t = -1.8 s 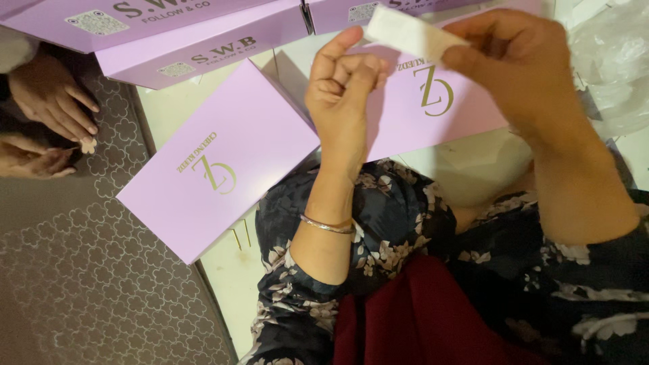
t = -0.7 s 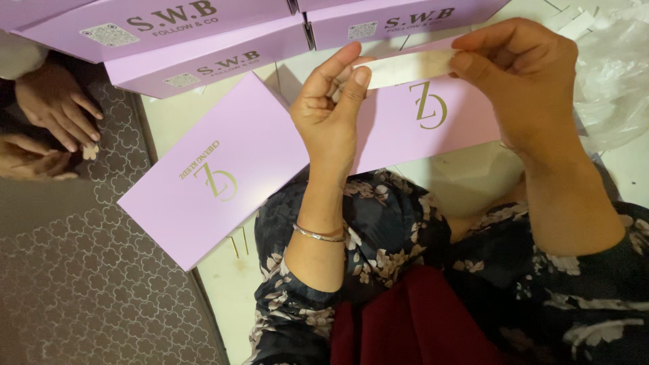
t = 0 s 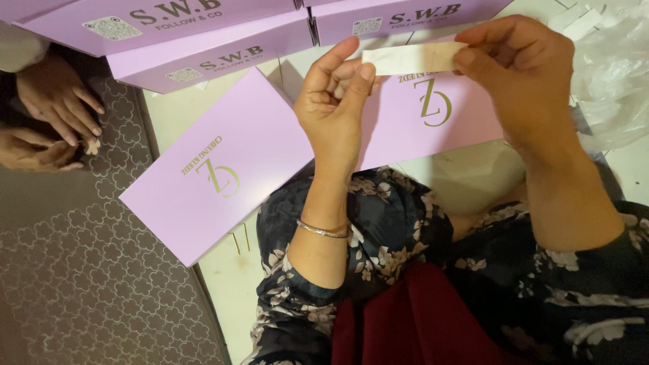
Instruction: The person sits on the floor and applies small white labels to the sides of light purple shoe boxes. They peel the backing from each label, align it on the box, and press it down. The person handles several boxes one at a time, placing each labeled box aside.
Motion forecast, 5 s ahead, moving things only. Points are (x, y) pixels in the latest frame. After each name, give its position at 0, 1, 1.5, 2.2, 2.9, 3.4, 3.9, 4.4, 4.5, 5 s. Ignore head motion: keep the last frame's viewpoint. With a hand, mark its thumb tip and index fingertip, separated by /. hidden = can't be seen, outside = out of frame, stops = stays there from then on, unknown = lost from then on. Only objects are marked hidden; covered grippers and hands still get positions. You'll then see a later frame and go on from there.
white label strip with backing paper: (414, 59) (424, 64) (405, 82) (393, 86) (397, 104) (404, 104) (401, 93) (398, 104) (399, 103) (403, 101)
left hand: (368, 71)/(353, 43) (386, 79)/(377, 51) (363, 82)/(387, 62) (396, 94)/(396, 83) (404, 105)/(406, 91) (411, 110)/(413, 95) (406, 101)/(406, 84) (405, 108)/(406, 97) (405, 109)/(408, 97) (409, 106)/(414, 93)
right hand: (464, 53)/(464, 40) (470, 43)/(466, 30) (444, 69)/(444, 59) (426, 93)/(426, 86) (430, 93)/(431, 99) (439, 86)/(442, 88) (433, 96)/(434, 93) (418, 100)/(431, 101) stops

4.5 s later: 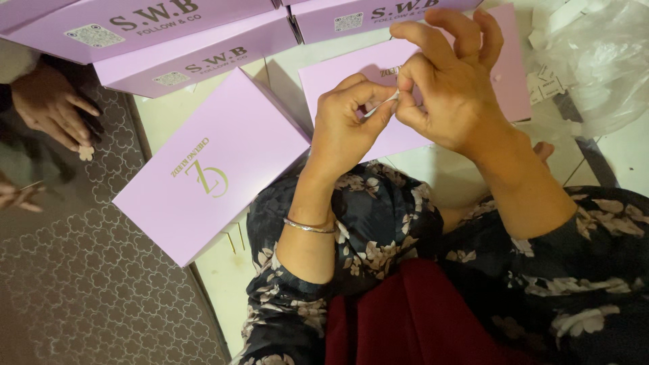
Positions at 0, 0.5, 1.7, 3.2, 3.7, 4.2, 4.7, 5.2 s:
white label strip with backing paper: (387, 98) (391, 97) (390, 100) (400, 95) (397, 89) (393, 103) (396, 103) (400, 89)
right hand: (406, 94)/(419, 93) (405, 95)/(421, 93) (406, 94)/(416, 95) (419, 87)/(429, 86) (421, 85)/(424, 88) (412, 94)/(425, 100) (414, 94)/(425, 99) (440, 82)/(442, 78)

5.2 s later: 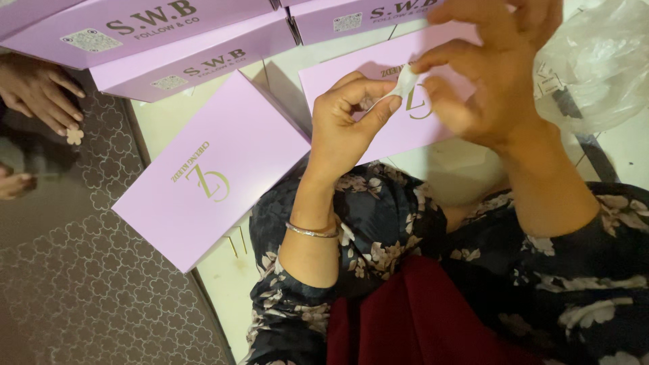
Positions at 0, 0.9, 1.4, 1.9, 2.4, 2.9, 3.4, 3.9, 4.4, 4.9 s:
white label strip with backing paper: (398, 89) (395, 83) (385, 102) (389, 104) (392, 93) (384, 98) (388, 99) (390, 94) (394, 95) (398, 94)
right hand: (437, 81)/(440, 77) (434, 80)/(428, 75) (423, 88)/(424, 97) (423, 92)/(425, 98) (432, 69)/(437, 69) (421, 85)/(416, 88) (421, 84)/(419, 87) (448, 48)/(449, 38) (442, 38)/(430, 45) (417, 72)/(417, 69)

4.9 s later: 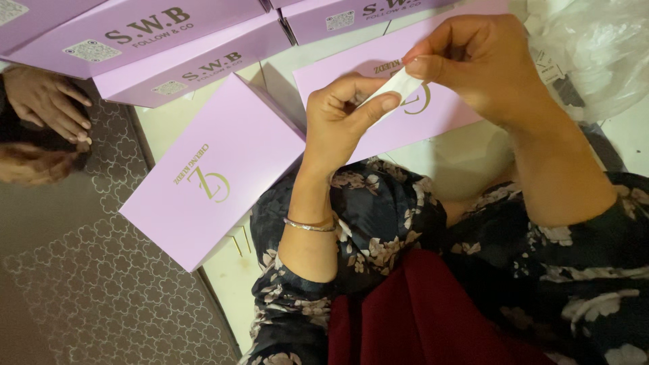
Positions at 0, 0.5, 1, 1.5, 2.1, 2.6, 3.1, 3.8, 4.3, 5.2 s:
white label strip with backing paper: (396, 89) (417, 43) (385, 73) (388, 68) (383, 61) (433, 109) (476, 243) (506, 309) (494, 322) (496, 319)
left hand: (392, 102)/(392, 90) (338, 71)/(372, 74) (361, 79)/(352, 51) (366, 74)/(344, 43) (355, 76)/(342, 67) (373, 135)/(363, 140) (403, 247)/(419, 273) (509, 315)/(502, 296) (514, 332)/(526, 332) (512, 345)/(518, 336)
right hand: (414, 67)/(414, 63) (450, 38)/(451, 37) (437, 76)/(435, 38) (413, 64)/(421, 60) (426, 48)/(430, 42) (498, 97)/(509, 85) (566, 237)/(569, 205) (564, 312)/(595, 282) (528, 301)/(551, 285) (551, 269)/(578, 278)

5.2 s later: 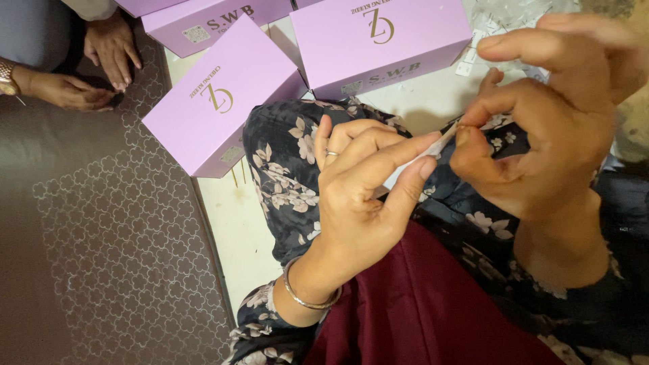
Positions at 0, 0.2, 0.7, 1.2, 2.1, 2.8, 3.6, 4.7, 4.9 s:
white label strip with backing paper: (424, 156) (421, 152) (410, 139) (413, 145) (399, 130) (389, 132) (382, 117) (369, 114) (378, 120)
left hand: (431, 163)/(432, 146) (428, 161)/(426, 145) (409, 153)/(403, 135) (412, 161)/(387, 124) (400, 128)/(390, 122) (390, 123)/(383, 123) (394, 115)/(384, 115) (374, 108)/(360, 110) (390, 115)/(373, 113)
right hand: (465, 118)/(483, 121) (474, 109)/(489, 113) (477, 101)/(503, 100) (450, 117)/(493, 76) (423, 129)/(467, 92) (417, 132)/(455, 95) (406, 115)/(450, 71) (416, 122)/(434, 66) (413, 105)/(444, 56)

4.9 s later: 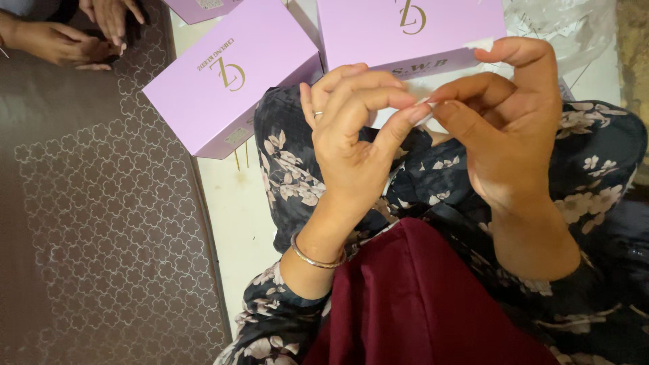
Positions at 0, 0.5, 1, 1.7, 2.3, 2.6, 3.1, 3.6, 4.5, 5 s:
white label strip with backing paper: (406, 116) (406, 104) (405, 86) (416, 88) (414, 89) (412, 90) (414, 87) (418, 82) (428, 80) (430, 78)
left hand: (420, 111)/(404, 108) (411, 102)/(390, 96) (424, 105)/(408, 93) (394, 99)/(389, 89) (387, 100)/(378, 85) (398, 99)/(386, 92) (370, 89)/(357, 80) (344, 86)/(332, 75) (307, 89)/(293, 77) (286, 89)/(273, 80)
right hand: (445, 103)/(486, 55) (456, 91)/(499, 53) (450, 102)/(496, 93) (454, 93)/(494, 87) (455, 99)/(483, 73) (453, 95)/(481, 71) (473, 87)/(500, 58) (484, 79)/(513, 50) (501, 71)/(525, 49) (501, 69)/(526, 41)

